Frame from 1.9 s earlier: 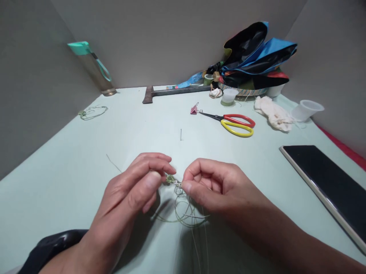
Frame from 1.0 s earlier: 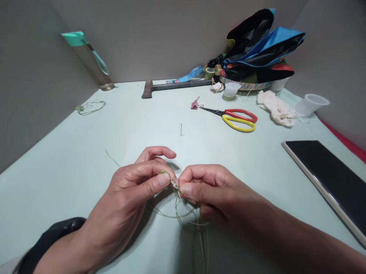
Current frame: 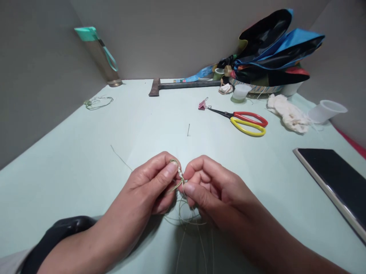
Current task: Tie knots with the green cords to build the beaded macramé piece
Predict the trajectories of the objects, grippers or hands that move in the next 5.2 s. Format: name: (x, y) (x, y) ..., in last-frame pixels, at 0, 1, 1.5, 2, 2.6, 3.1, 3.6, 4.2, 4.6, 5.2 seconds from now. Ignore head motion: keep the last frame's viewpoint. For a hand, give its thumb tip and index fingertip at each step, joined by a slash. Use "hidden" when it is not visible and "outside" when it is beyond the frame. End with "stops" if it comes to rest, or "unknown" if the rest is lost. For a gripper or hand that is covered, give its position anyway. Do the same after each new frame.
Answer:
beaded macramé piece with green cords: (181, 174) (183, 174) (183, 174) (180, 169) (172, 161) (188, 174) (194, 179) (205, 186) (202, 189) (199, 185)
left hand: (183, 158)/(176, 189) (189, 172)/(184, 187) (201, 168)/(188, 185) (196, 159)/(178, 172) (187, 161)/(172, 171) (207, 177)/(188, 183) (212, 194)/(195, 198) (200, 186)/(198, 198) (201, 185)/(202, 206) (211, 186)/(204, 203)
right hand: (178, 184)/(185, 188) (184, 179)/(194, 196) (175, 200)/(190, 193) (168, 196)/(191, 199) (231, 137)/(247, 166) (242, 149)/(226, 146) (186, 190)/(194, 184) (187, 181)/(208, 178) (187, 188)/(210, 189) (185, 183)/(198, 176)

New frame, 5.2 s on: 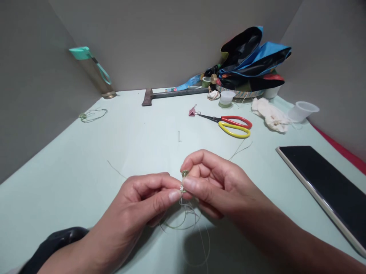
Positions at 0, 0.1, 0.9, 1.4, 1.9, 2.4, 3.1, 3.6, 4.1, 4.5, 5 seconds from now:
beaded macramé piece with green cords: (182, 187) (181, 184) (169, 176) (170, 170) (172, 174) (173, 174) (171, 179) (171, 168) hidden hidden hidden
left hand: (192, 187)/(189, 203) (192, 185)/(188, 201) (185, 184)/(171, 192) (178, 171)/(161, 191) (180, 175)/(165, 187) (183, 174)/(176, 178) (185, 176)/(171, 190) (174, 165)/(166, 177) unknown
right hand: (167, 186)/(182, 178) (167, 186)/(182, 178) (175, 192)/(187, 204) (169, 196)/(184, 205) (163, 194)/(173, 191) (161, 194)/(182, 194) (173, 192)/(181, 201) (167, 202)/(185, 204) unknown

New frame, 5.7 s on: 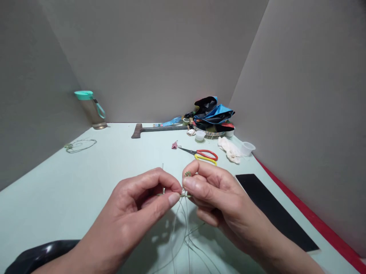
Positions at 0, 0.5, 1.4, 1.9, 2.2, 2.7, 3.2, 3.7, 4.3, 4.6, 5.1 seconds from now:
beaded macramé piece with green cords: (184, 191) (186, 194) (179, 186) (177, 179) (182, 190) (186, 197) (187, 195) (189, 200) (188, 201) (178, 190) (173, 184)
left hand: (181, 188)/(182, 204) (183, 194)/(183, 208) (185, 190)/(181, 207) (191, 181)/(183, 200) (197, 191)/(186, 205) (190, 193)/(184, 215) (188, 190)/(185, 207) (199, 203)/(189, 221) (193, 196)/(185, 210) (190, 188)/(177, 200) (188, 181)/(173, 189)
right hand: (174, 186)/(192, 189) (174, 188)/(194, 190) (172, 188)/(182, 187) (165, 203)/(192, 215) (156, 209)/(183, 222) (176, 181)/(189, 195) (178, 175)/(191, 196) (176, 182)/(188, 200) (167, 189)/(184, 200) (173, 187)/(182, 189) (172, 195)/(182, 195)

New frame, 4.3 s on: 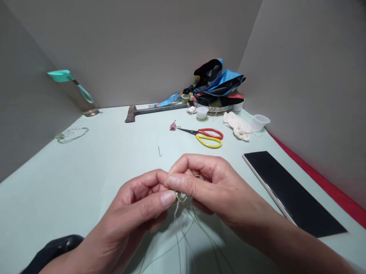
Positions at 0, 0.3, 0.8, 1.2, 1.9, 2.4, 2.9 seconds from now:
beaded macramé piece with green cords: (180, 196) (167, 182) (160, 174) (164, 173) (165, 178) (163, 175) (174, 184)
left hand: (185, 189)/(177, 204) (182, 178)/(167, 192) (177, 170)/(161, 179) (180, 173)/(164, 176) (183, 175)/(164, 189) (181, 174)/(160, 188) (185, 187)/(172, 194)
right hand: (149, 182)/(174, 194) (159, 179)/(172, 179) (159, 188)/(174, 185) (155, 186)/(167, 187) (156, 194)/(174, 192) (156, 174)/(173, 179) (156, 173)/(176, 177)

